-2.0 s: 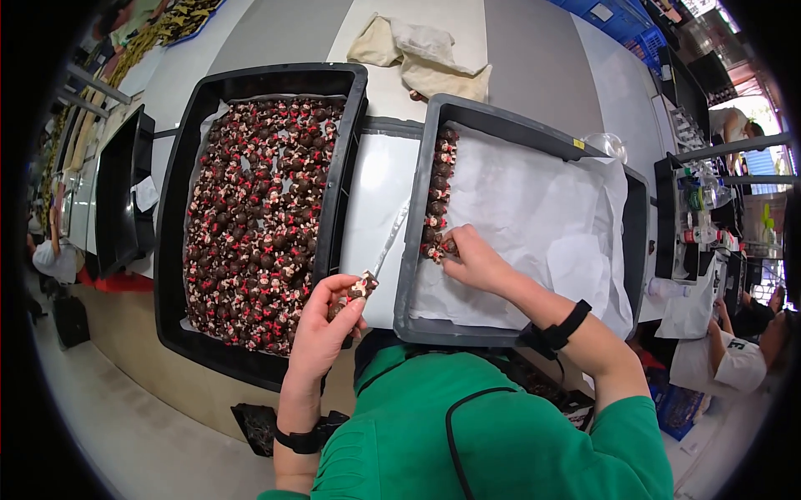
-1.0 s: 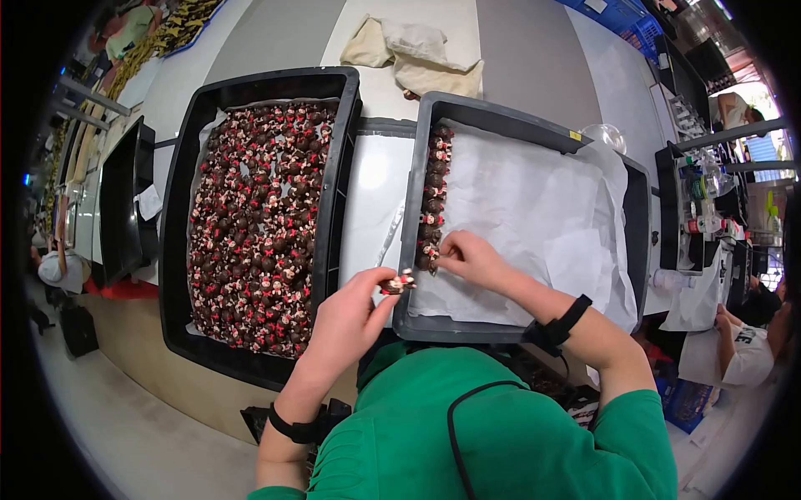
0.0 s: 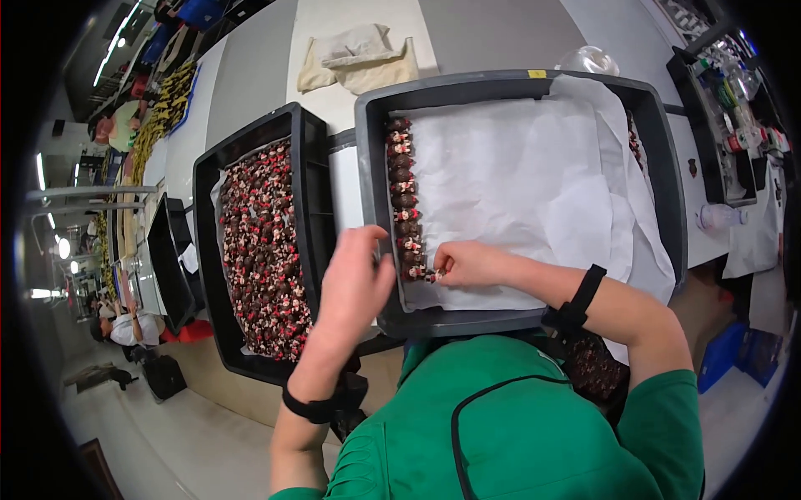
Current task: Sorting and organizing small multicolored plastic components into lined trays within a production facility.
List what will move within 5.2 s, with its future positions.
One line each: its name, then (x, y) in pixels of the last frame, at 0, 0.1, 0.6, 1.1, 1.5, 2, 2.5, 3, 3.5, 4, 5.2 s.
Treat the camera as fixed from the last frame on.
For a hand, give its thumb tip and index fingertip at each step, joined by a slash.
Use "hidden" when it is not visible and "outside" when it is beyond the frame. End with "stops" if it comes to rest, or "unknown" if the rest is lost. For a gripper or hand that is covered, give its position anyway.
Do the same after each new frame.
small brown and red figurine: (377, 254) (349, 254) (362, 287) (384, 291) (400, 294) (417, 296) stops
left hand: (382, 258)/(378, 231) (355, 261)/(352, 237) (364, 293)/(357, 278) (415, 299)/(417, 293) (413, 293)/(411, 294) (407, 289)/(404, 276) (393, 254)/(376, 223) (391, 254)/(375, 224) (389, 256)/(375, 228) (388, 257)/(373, 228) (292, 271)/(284, 258)
right hand: (439, 282)/(443, 270) (426, 293)/(428, 280) (421, 287)/(433, 275) (449, 267)/(458, 260) (445, 272)/(451, 267) (439, 275)/(442, 272) (435, 283)/(431, 275) (435, 261)/(423, 251) (429, 242)/(412, 219) (429, 215)/(400, 184) (461, 184)/(450, 162)

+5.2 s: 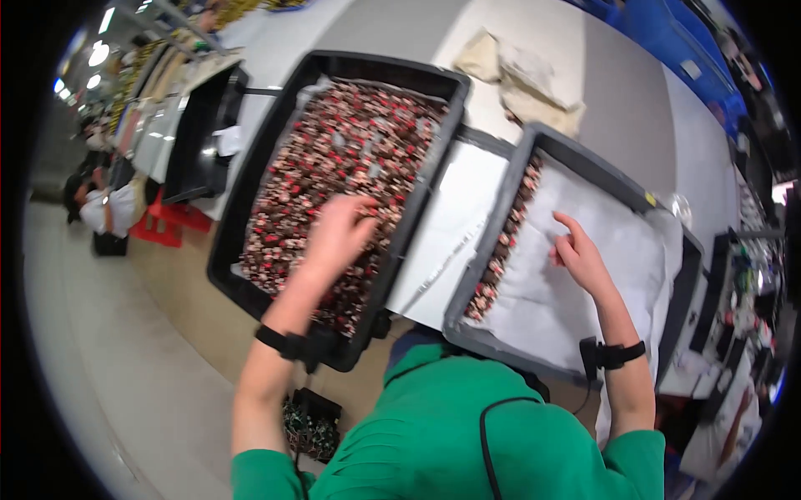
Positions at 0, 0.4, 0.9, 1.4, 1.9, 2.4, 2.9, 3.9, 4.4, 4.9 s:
small brown and red figurine: hidden (381, 214) (494, 314) (475, 314) (476, 309) (474, 317) stops
crumpled white liner paper sheet: (651, 294) (651, 294) (651, 294) (651, 294) (651, 294) (651, 294) (651, 294) (641, 329) (663, 335) (653, 326)
left hand: (373, 222)/(369, 203) (377, 224)/(378, 206) (470, 273)/(482, 250) (468, 277)/(488, 258) (469, 278)/(490, 260) (470, 283)/(491, 262) (469, 281)/(489, 260) (566, 342)/(571, 319) (619, 327)/(621, 302) (607, 324)/(616, 314)
right hand: (562, 240)/(559, 218) (534, 272)/(527, 251) (492, 330)/(493, 320) (476, 328)/(481, 315) (469, 322)/(481, 317) (480, 328)/(486, 322) (485, 295)/(492, 291) (607, 371)/(616, 352) (688, 369)/(693, 357) (688, 365)/(691, 357)

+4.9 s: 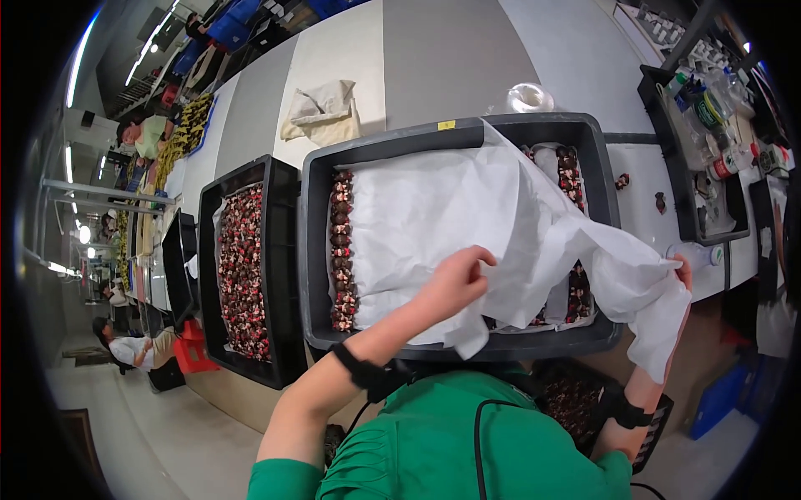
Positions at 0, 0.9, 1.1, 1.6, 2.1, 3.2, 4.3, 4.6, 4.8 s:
flat white liner paper sheet: (428, 244) (299, 245) (295, 245) (252, 267) (252, 267) (252, 267) (252, 267) (286, 252) (283, 277)
crumpled white liner paper sheet: (588, 247) (533, 246) (533, 244) (531, 244) (527, 274) (528, 288) (554, 251) (621, 214) (633, 225)
left hand: (482, 281)/(490, 265) (243, 294)/(239, 283) (236, 290)/(230, 280) (417, 280)/(398, 243) (449, 236)/(436, 212) (449, 243)/(445, 228) (368, 267)/(343, 232) (240, 284)/(246, 275) (306, 309)/(306, 276)
right hand: (671, 270)/(673, 256) (656, 239)/(650, 229) (654, 239)/(650, 229) (649, 241)/(649, 237) (651, 288)/(657, 276) (558, 263)/(568, 200) (646, 186)/(624, 170) (729, 164)/(712, 151) (716, 158)/(698, 149)

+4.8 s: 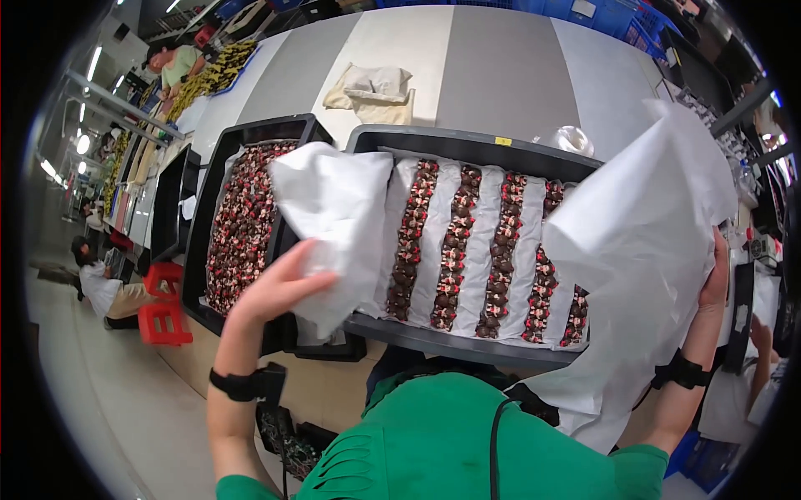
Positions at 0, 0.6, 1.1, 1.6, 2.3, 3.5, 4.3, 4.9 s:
flat white liner paper sheet: (340, 231) (403, 209) (415, 215) (430, 233) (466, 246) (474, 172) stops
crumpled white liner paper sheet: (638, 269) (530, 263) (524, 294) (531, 341) (545, 411) (528, 273) (439, 242) (435, 242)
left hand: (334, 276)/(334, 244) (477, 317)/(484, 287) (449, 348)/(453, 320) (420, 257)/(418, 253) (524, 256)/(537, 221) (426, 251)/(434, 230) (362, 214)/(371, 209) (344, 194)/(334, 163)
right hand: (715, 230)/(702, 219) (579, 220)/(561, 211) (533, 234)/(517, 224) (585, 329)/(569, 318) (599, 456)/(600, 440) (536, 198)/(535, 193) (578, 305)/(591, 286) (557, 300)/(570, 289)

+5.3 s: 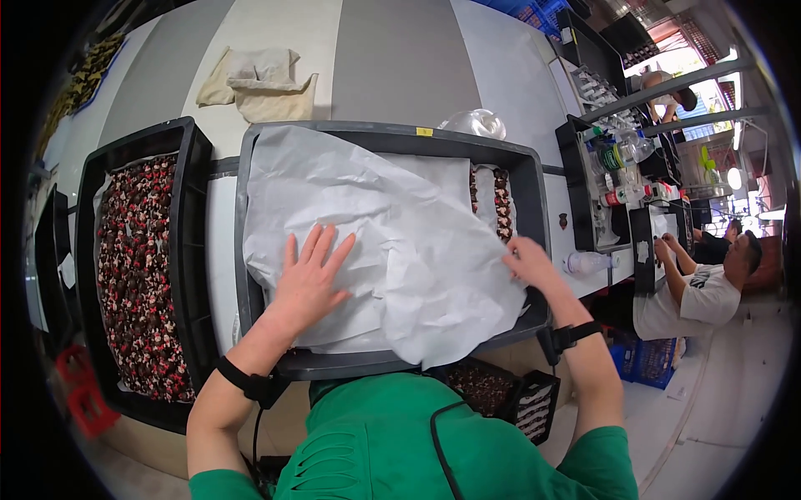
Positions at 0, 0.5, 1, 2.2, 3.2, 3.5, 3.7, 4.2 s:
crumpled white liner paper sheet: (382, 250) (391, 251) (415, 253) (426, 244) (435, 238) (434, 243) stops
left hand: (342, 291)/(350, 238) (349, 313)/(356, 261) (361, 304)/(374, 254) (499, 243)/(498, 207) (499, 211)/(512, 200) (491, 210)/(499, 183) (487, 211)/(491, 183) (486, 234)/(490, 203)
right hand: (505, 256)/(509, 252) (506, 182)/(506, 160) (515, 280)/(526, 255) (562, 227)/(572, 202) (549, 213)/(554, 196) (547, 208)/(551, 195) (547, 200)/(553, 191) (553, 173)/(553, 171)

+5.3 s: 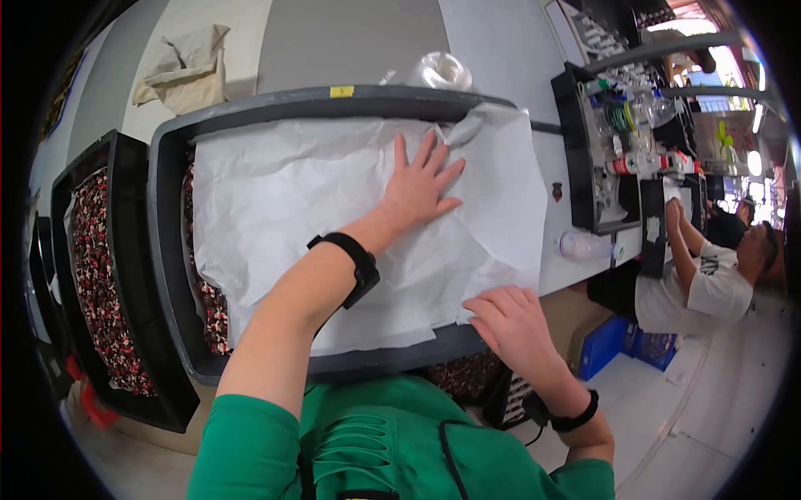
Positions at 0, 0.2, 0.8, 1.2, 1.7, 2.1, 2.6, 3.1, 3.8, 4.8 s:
crumpled white liner paper sheet: (369, 231) (367, 229) (371, 229) (354, 224) (344, 231) (337, 230) (327, 231) (333, 233) (324, 236) (320, 235)
right hand: (479, 328)/(474, 305) (464, 303)/(455, 290) (471, 325)/(467, 311) (456, 308)/(456, 281) (493, 239)/(508, 223) (486, 233)/(500, 220) (470, 232)/(491, 218) (480, 225)/(497, 212) (478, 218)/(486, 203) (432, 225)/(433, 192)

